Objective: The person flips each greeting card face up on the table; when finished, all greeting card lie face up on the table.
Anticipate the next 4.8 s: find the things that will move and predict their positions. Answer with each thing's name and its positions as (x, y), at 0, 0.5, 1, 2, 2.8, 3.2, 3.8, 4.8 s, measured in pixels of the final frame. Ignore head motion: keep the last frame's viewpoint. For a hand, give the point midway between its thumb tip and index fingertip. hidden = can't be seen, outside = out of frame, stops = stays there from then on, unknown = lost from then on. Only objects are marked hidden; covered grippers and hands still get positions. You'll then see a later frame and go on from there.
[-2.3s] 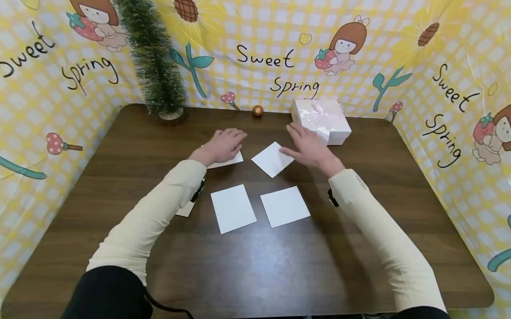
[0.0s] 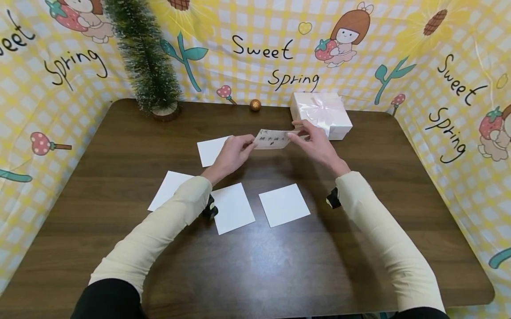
cream greeting card: (271, 139) (277, 136) (276, 150) stops
left hand: (250, 146) (252, 143) (252, 156) (250, 159) (256, 164) (259, 186) (249, 198) (256, 199)
right hand: (280, 132) (284, 145) (283, 157) (283, 160) (284, 162) (275, 183) (267, 208) (272, 206)

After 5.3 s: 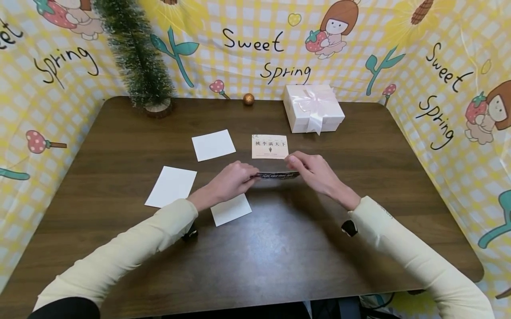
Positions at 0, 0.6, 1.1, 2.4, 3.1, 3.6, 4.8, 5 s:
dark purple greeting card: (277, 175) (272, 167) (273, 168) (274, 181) (266, 185) stops
left hand: (250, 180) (250, 173) (249, 170) (249, 185) (224, 163) (184, 145) (180, 149) (181, 149)
right hand: (279, 162) (277, 172) (280, 176) (282, 191) (269, 164) (238, 150) (202, 154) (202, 154)

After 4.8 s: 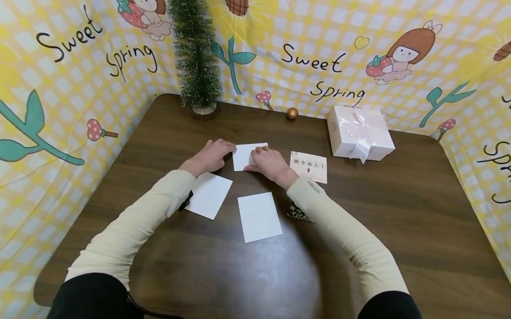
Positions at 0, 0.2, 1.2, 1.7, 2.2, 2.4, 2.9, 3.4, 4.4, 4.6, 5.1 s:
dark purple greeting card: (251, 157) (250, 157) (251, 153) (249, 147) (254, 143) (259, 146) (264, 141) (264, 155) (263, 160) stops
left hand: (222, 153) (222, 153) (226, 155) (228, 150) (229, 149) (234, 151) (238, 143) (238, 150) (238, 157) (238, 156) (241, 163)
right hand: (242, 162) (242, 162) (243, 161) (244, 147) (263, 137) (265, 147) (270, 152) (269, 167) (268, 170) (268, 170) (263, 169)

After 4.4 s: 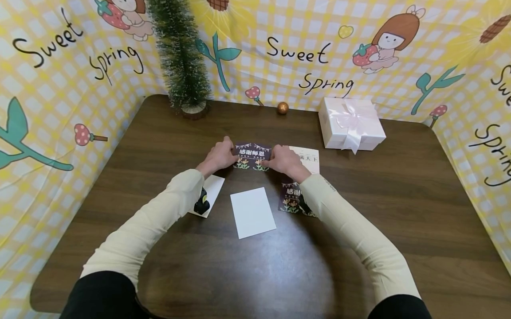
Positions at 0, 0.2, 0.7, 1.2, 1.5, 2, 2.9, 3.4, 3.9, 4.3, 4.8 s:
cream greeting card: (252, 213) (252, 213) (252, 213) (252, 213) (254, 213) (253, 213) (250, 187) (248, 175) (250, 181) (250, 189) (249, 192)
left hand: (229, 155) (229, 154) (232, 161) (238, 190) (234, 199) (232, 200) (229, 193) (234, 182) (229, 182) (230, 190) (230, 195)
right hand: (259, 166) (259, 166) (253, 165) (252, 207) (256, 218) (257, 220) (255, 189) (257, 182) (257, 183) (257, 183) (255, 186)

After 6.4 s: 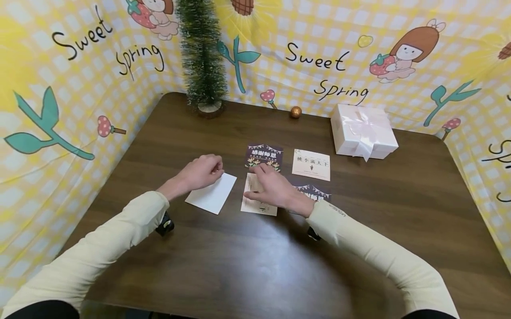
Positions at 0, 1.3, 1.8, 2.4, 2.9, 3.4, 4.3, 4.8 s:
pale blue greeting card: (212, 191) (208, 190) (209, 185) (208, 174) (214, 161) (221, 152) (223, 154) (217, 158)
left hand: (213, 172) (193, 174) (191, 176) (197, 174) (206, 168) (217, 162) (199, 157) (192, 161)
right hand: (239, 182) (205, 202) (207, 199) (209, 179) (224, 160) (225, 161) stops

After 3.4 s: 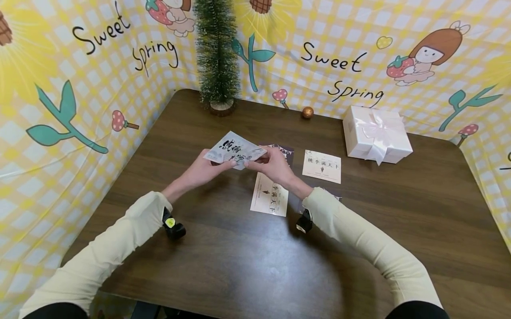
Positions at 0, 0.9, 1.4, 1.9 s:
pale blue greeting card: (234, 151) (237, 152) (230, 156) (226, 167)
left hand: (229, 160) (212, 155) (204, 159) (201, 169)

